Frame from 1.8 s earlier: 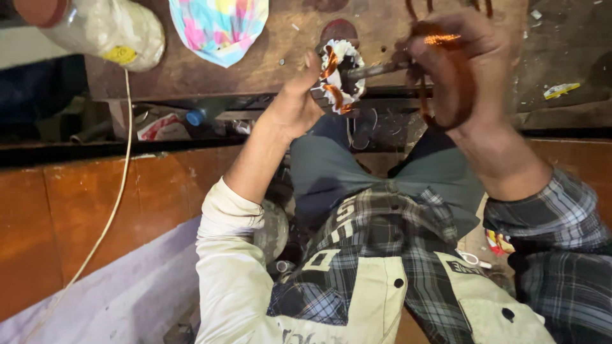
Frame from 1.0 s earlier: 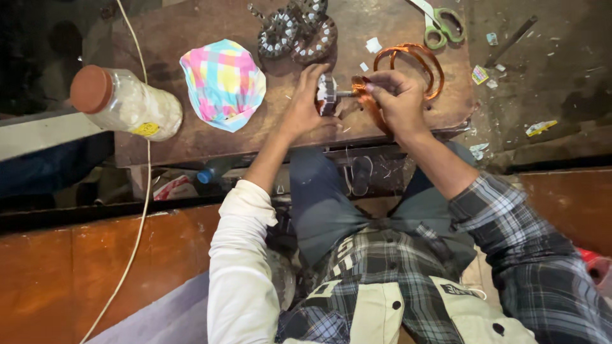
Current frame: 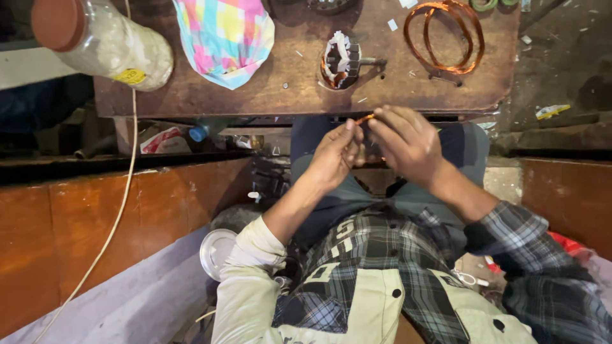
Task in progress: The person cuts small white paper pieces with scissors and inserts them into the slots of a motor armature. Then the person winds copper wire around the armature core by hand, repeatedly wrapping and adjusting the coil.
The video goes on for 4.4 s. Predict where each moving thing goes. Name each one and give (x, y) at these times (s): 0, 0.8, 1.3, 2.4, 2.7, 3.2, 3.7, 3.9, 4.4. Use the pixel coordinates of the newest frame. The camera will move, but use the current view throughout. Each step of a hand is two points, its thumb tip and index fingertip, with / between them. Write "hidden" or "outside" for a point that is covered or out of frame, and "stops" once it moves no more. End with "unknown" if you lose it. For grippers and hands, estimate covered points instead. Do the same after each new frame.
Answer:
copper wire coil: (367, 139) (361, 93) (356, 63) (354, 70) (359, 65) (363, 59) (366, 54) (370, 50) (376, 49)
left hand: (348, 121)/(361, 136) (346, 77)/(344, 102) (340, 42)/(342, 32) (331, 50)/(332, 41) (331, 60)/(334, 42) (350, 69)/(344, 59) (341, 73)/(341, 58) stops
right hand: (376, 134)/(376, 120) (374, 82)/(371, 67) (366, 42)/(364, 34) (371, 50)/(372, 35) (354, 95)/(350, 85) (365, 79)/(362, 61) (366, 72)/(363, 61) (366, 73)/(365, 61) (361, 71)/(366, 51)

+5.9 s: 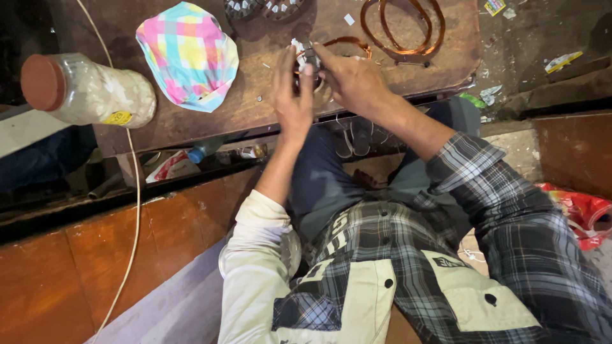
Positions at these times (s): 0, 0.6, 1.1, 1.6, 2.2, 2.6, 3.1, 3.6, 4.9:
copper wire coil: (342, 50) (339, 52) (337, 68) (334, 80) (312, 61) (302, 53) (307, 52) (307, 55) (313, 47)
left hand: (308, 67)/(293, 47) (296, 62)/(297, 48) (315, 77)/(297, 51) (310, 74)/(298, 53) (300, 59)/(307, 63) (296, 56)/(293, 41) (301, 53)/(301, 44) (293, 55)/(301, 46) (301, 55)/(306, 55)
right hand: (325, 75)/(316, 43) (324, 75)/(316, 44) (341, 95)/(337, 85) (382, 66)/(332, 65) (323, 63)/(328, 30) (318, 64)/(308, 42) (324, 59)/(326, 53) (322, 58)/(322, 52) (324, 49)/(322, 56)

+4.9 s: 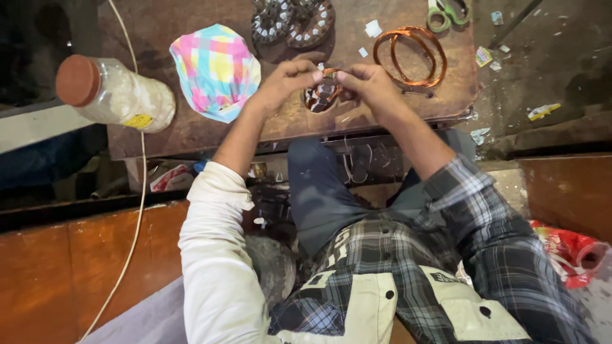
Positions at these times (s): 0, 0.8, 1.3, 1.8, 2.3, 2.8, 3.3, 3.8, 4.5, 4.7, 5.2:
copper wire coil: (329, 74) (332, 81) (331, 83) (319, 83) (324, 93) (331, 89) (330, 87) (329, 90) (331, 91) (335, 92) (330, 94)
left hand: (318, 80)/(322, 80) (323, 102)/(325, 78) (322, 100)/(315, 78) (314, 105)/(315, 88) (312, 100)/(318, 88) (309, 104)/(318, 89) (311, 106)/(312, 94) (312, 88)/(311, 77) (312, 89)/(313, 78) (311, 92)/(311, 82) (327, 102)/(314, 81)
right hand: (339, 75)/(337, 82) (340, 96)/(344, 90) (342, 98)/(346, 90) (322, 101)/(320, 89) (331, 105)/(332, 95) (331, 105)/(334, 98) (330, 104)/(334, 97) (331, 103)/(333, 80) (332, 89)/(334, 81) (328, 109)/(333, 79) (334, 106)/(334, 79)

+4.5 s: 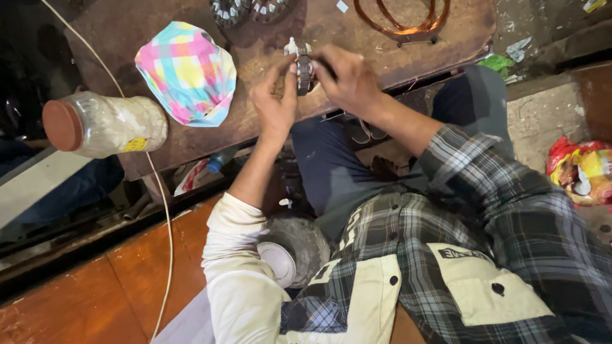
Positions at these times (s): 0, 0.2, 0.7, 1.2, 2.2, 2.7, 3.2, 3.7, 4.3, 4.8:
copper wire coil: (314, 65) (319, 65) (314, 68) (325, 75) (326, 72) (316, 72) (314, 76) (308, 73) (309, 69) (309, 66)
left hand: (292, 68)/(290, 55) (292, 71)/(290, 59) (313, 78)/(293, 59) (311, 82)/(296, 60) (313, 80)/(296, 56) (314, 80)/(297, 55) (314, 80)/(299, 61) (324, 86)/(287, 43) (310, 71)/(305, 64) (307, 67)/(307, 48)
right hand: (314, 64)/(314, 53) (315, 87)/(310, 54) (323, 80)/(313, 50) (330, 96)/(332, 58) (362, 87)/(362, 73) (316, 101)/(321, 82) (326, 90)/(330, 81) (375, 43)/(335, 46) (315, 65)/(312, 52) (318, 65)/(317, 57)

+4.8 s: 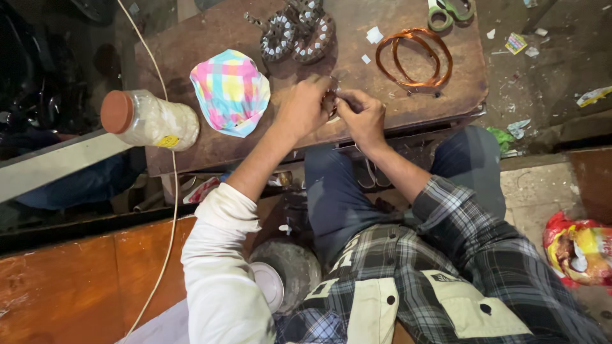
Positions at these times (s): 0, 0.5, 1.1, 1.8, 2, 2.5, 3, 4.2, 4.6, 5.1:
small white paper piece: hidden hidden hidden hidden hidden hidden hidden (382, 36) (376, 30) (347, 134)
left hand: (330, 100)/(333, 85) (331, 103)/(331, 92) (318, 98)/(321, 91) (312, 100)/(322, 93) (321, 96)/(323, 73) (322, 98)/(330, 76) (322, 98)/(331, 75) (306, 107)/(295, 85) (311, 104)/(300, 89) (345, 133)/(345, 125)
right hand: (339, 101)/(339, 95) (337, 102)/(340, 95) (341, 101)/(340, 96) (335, 99)/(343, 97) (336, 102)/(341, 97) (339, 103)/(341, 99) (341, 102)/(347, 101) (385, 33)/(378, 22) (378, 27)/(379, 22) (349, 141)/(348, 123)

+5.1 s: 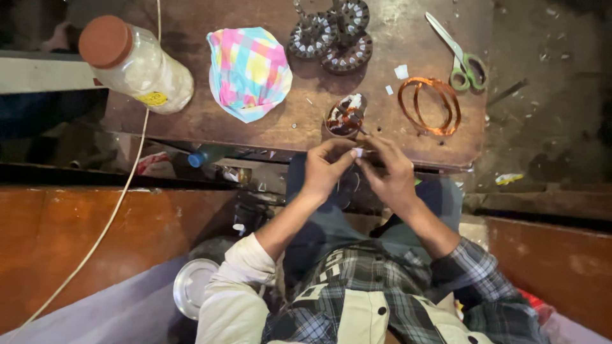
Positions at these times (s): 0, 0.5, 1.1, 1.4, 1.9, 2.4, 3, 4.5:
small white paper piece: (358, 153) (349, 158) (352, 161) (362, 151) (353, 119) (348, 120) (354, 119) (347, 118)
left hand: (355, 151)/(355, 144) (343, 158)/(345, 150) (346, 158)/(348, 147) (315, 114)/(315, 104) (344, 109)/(348, 93) (339, 111)/(346, 96) (340, 112)/(345, 96) (335, 109)/(348, 96)
right hand: (360, 160)/(366, 143) (354, 164)/(357, 157) (353, 169)/(360, 153) (362, 155)/(368, 146) (355, 122)/(358, 117) (353, 125)/(354, 121) (358, 123)/(361, 116) (356, 119)/(352, 117)

